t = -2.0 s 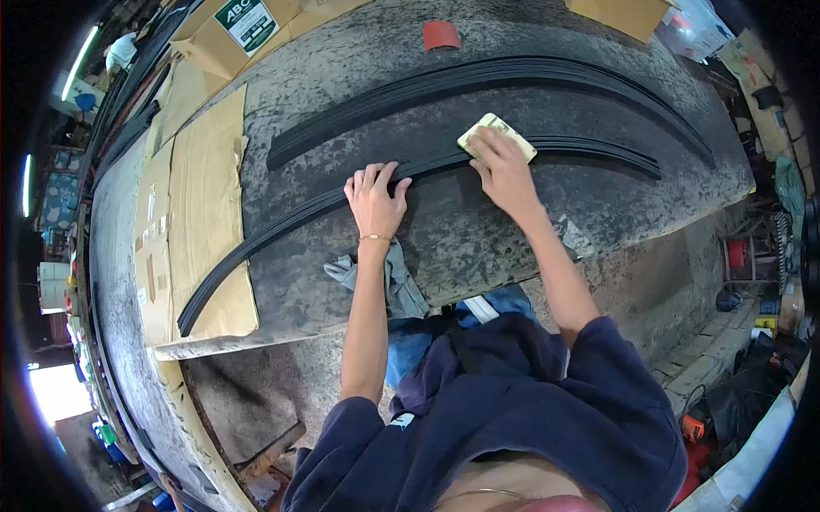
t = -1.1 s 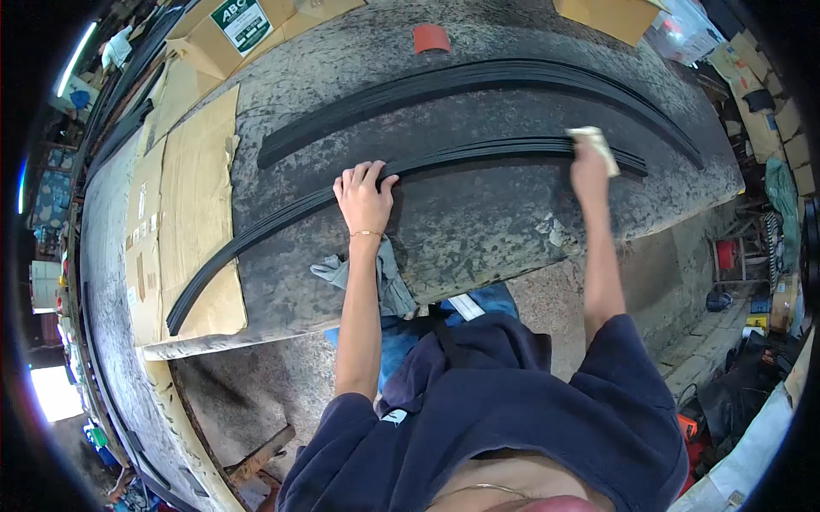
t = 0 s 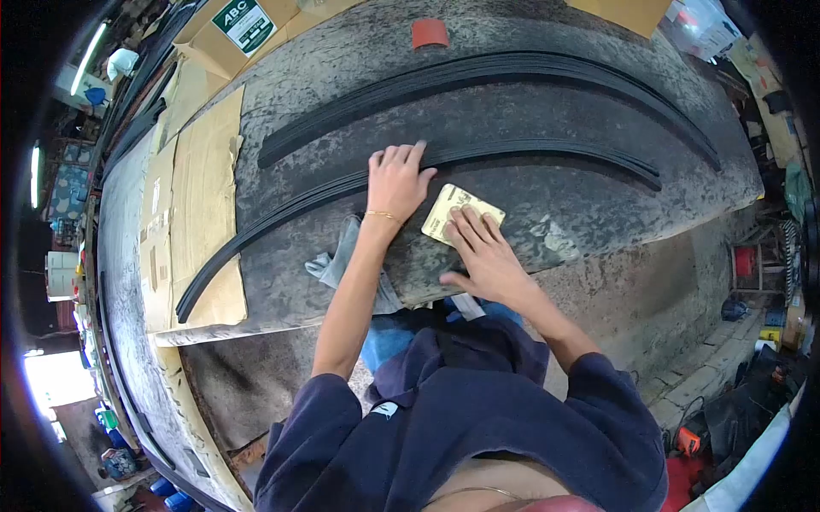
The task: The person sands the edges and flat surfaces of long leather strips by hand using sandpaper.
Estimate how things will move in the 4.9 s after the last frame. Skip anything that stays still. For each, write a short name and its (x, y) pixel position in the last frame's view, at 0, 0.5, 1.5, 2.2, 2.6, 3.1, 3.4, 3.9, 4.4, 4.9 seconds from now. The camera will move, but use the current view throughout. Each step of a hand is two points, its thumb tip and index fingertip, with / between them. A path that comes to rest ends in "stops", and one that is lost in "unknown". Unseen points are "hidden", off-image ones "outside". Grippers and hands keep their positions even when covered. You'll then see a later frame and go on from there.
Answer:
bundle of long black leather strips: (397, 170) (399, 167) (408, 165) (385, 175) (325, 195) (332, 191) (301, 179) (364, 166) (385, 161) (427, 153)
folded sandpaper with yellow backing: (463, 218) (447, 145) (509, 143) (602, 144) (465, 231) stops
left hand: (431, 169)/(423, 147) (408, 175)/(398, 159) (407, 176)/(398, 160) (409, 177)/(400, 164) (410, 180)/(401, 156) (402, 177)/(398, 158) (357, 180)/(356, 161) (445, 183)/(437, 148) (427, 169)/(427, 149) (542, 191)/(543, 152)
right hand: (460, 257)/(457, 225) (445, 172)/(438, 150) (506, 165)/(503, 148) (598, 153)/(595, 145) (459, 177)/(451, 146) (550, 161)/(545, 136) (549, 167)/(548, 150) (531, 181)/(529, 149) (606, 186)/(608, 168) (594, 196)/(599, 169)

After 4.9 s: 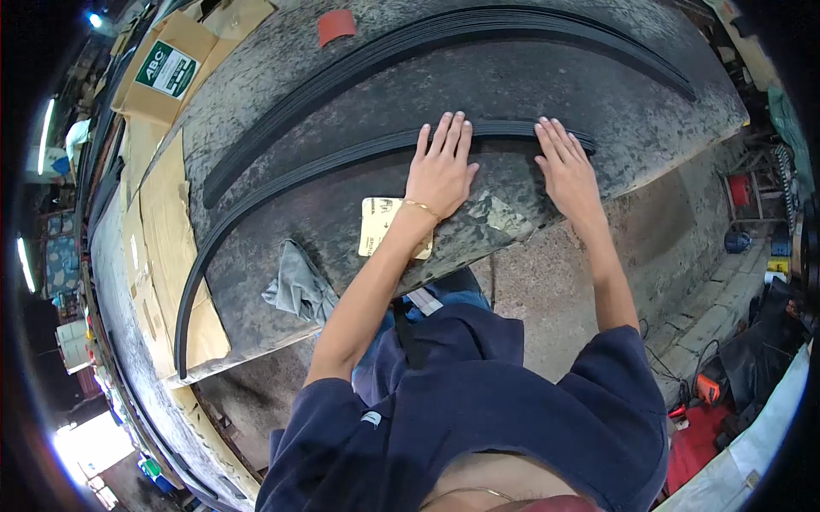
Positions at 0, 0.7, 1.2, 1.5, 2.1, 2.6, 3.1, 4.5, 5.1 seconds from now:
bundle of long black leather strips: (340, 159) (293, 143) (241, 164) (217, 184) (241, 250) (268, 232) (306, 209) (286, 242) (263, 267)
left hand: (476, 165)/(466, 123) (376, 174)/(388, 152) (198, 309)/(175, 304) (184, 325)/(173, 318) (178, 331)/(160, 327) (422, 208)/(418, 168) (439, 201)/(446, 174) (454, 237)/(455, 216) (459, 257)/(465, 235)
right hand: (539, 157)/(538, 126) (518, 176)/(518, 157) (515, 171)/(517, 154) (518, 171)/(521, 154) (458, 160)/(453, 141) (462, 205)/(466, 176) (473, 210)/(486, 181) (492, 242)/(492, 219) (437, 212)/(440, 190)

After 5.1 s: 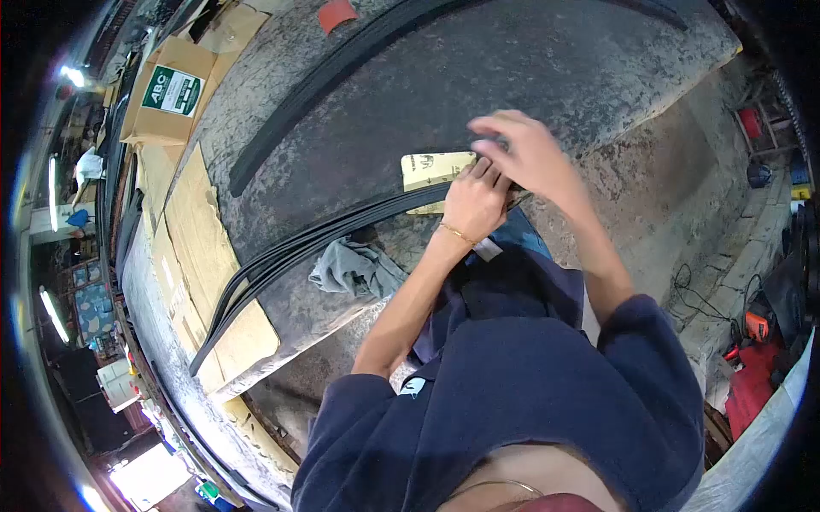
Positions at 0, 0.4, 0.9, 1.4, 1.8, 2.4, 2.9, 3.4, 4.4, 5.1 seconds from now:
bundle of long black leather strips: (307, 239) (309, 242) (313, 242) (318, 246) (326, 243) (334, 244) (324, 242) (329, 235) (337, 249) (341, 247)
folded sandpaper with yellow backing: (436, 178) (574, 46) (577, 274) (566, 286) (616, 289) (696, 294) (542, 207) (569, 223) (565, 221) (559, 209)
left hand: (506, 197)/(508, 173) (512, 195)/(512, 173) (512, 192)/(512, 171) (513, 190)/(511, 170) (515, 186)/(514, 166) (513, 200)/(516, 181) (512, 212)/(520, 190) (524, 208)/(526, 188) (524, 211)/(530, 193) (528, 216)/(534, 196)
right hand: (480, 147)/(478, 127) (593, 57)/(593, 55) (563, 278)/(572, 274) (571, 288)/(573, 284) (577, 282)/(578, 277) (701, 305)/(700, 306) (532, 231)/(546, 185) (565, 241)/(578, 204) (560, 239)/(567, 202) (563, 227)/(572, 199)

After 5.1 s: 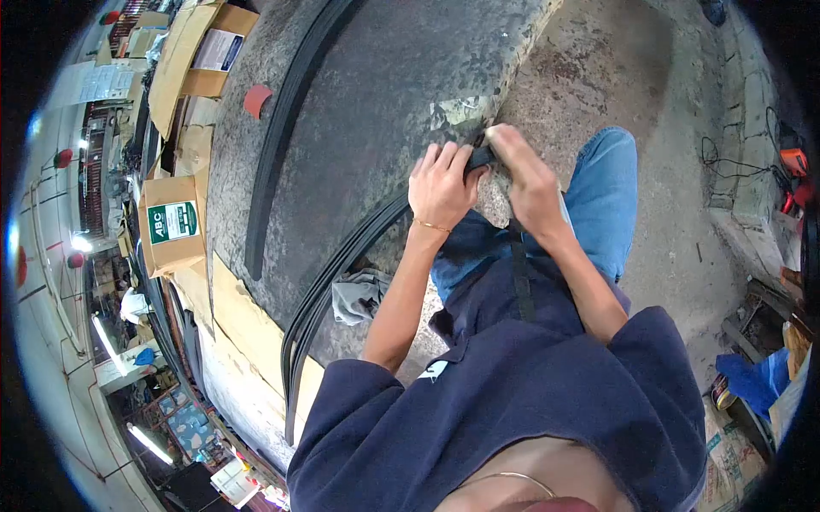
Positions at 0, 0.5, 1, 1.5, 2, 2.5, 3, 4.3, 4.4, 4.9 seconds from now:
folded sandpaper with yellow backing: (495, 151) (493, 155) (524, 148) (515, 160) (493, 167) (485, 167) (489, 167) (494, 159) (501, 154) (497, 152)
right hand: (514, 164)/(501, 134) (509, 181)/(487, 142) (526, 166)/(525, 131) (520, 179)/(500, 137) (510, 188)/(483, 152) (499, 188)/(480, 151) (502, 184)/(480, 151) (507, 181)/(489, 145) (515, 176)/(497, 140) (514, 175)/(495, 144)

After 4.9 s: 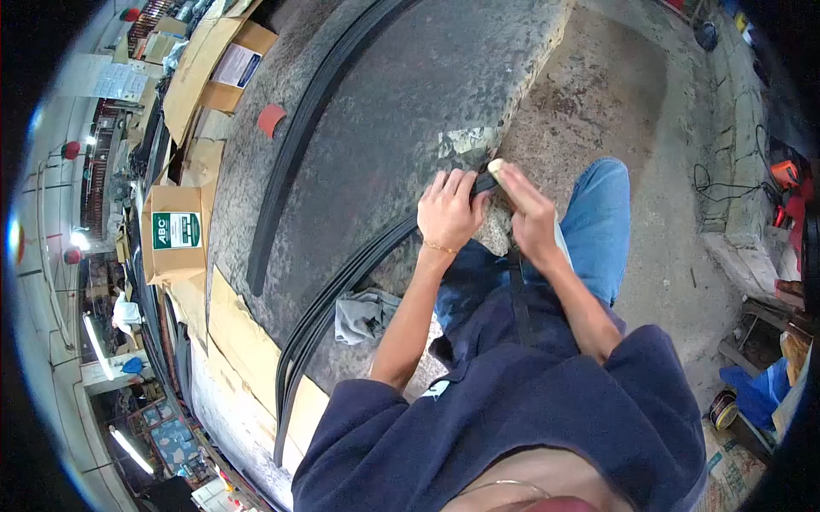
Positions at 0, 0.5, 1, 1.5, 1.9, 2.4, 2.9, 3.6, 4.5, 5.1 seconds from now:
bundle of long black leather strips: (323, 300) (332, 294) (340, 281) (339, 283) (334, 286) (336, 290) (339, 285) (340, 289) stops
folded sandpaper with yellow backing: (500, 179) (511, 189) (499, 167) (498, 184) (493, 172) (504, 176) (510, 184) (487, 163) (508, 165) (492, 168)
left hand: (480, 192)/(473, 176) (478, 186)/(469, 167) (472, 186)/(469, 160) (471, 188)/(469, 161) (470, 187)/(468, 161) (470, 187)/(470, 160) (469, 188)/(469, 166) stops
right hand: (515, 202)/(498, 171) (516, 192)/(507, 165) (514, 197)/(501, 155) (508, 198)/(495, 161) (503, 190)/(493, 157) (511, 195)/(497, 161) (522, 191)/(513, 159) (494, 194)/(487, 160) (516, 190)/(513, 151) (503, 195)/(494, 158)

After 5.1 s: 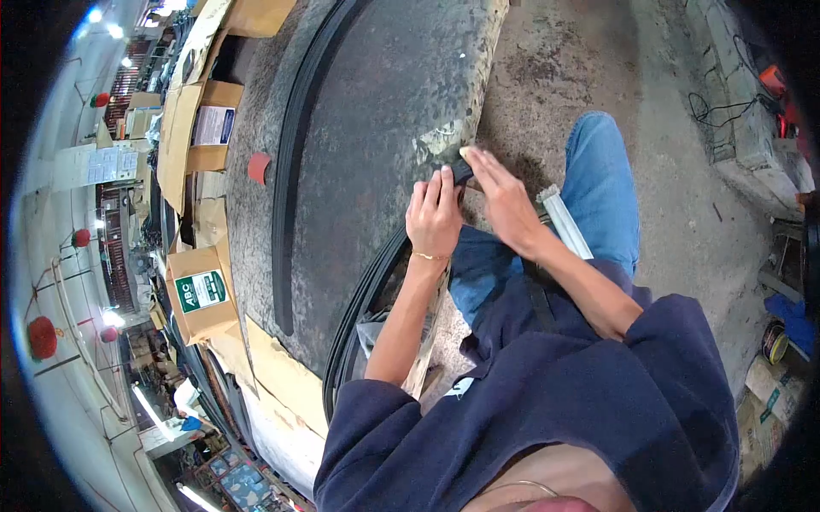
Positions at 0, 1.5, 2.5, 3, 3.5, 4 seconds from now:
bundle of long black leather strips: (348, 320) (347, 324) (349, 290) stops
folded sandpaper with yellow backing: (470, 160) (489, 189) (472, 153) (464, 151) stops
right hand: (489, 185)/(469, 150) (480, 173)/(487, 170) (490, 157)/(469, 151) (480, 160)/(461, 149) (482, 155)/(463, 150) (481, 156)/(468, 150)

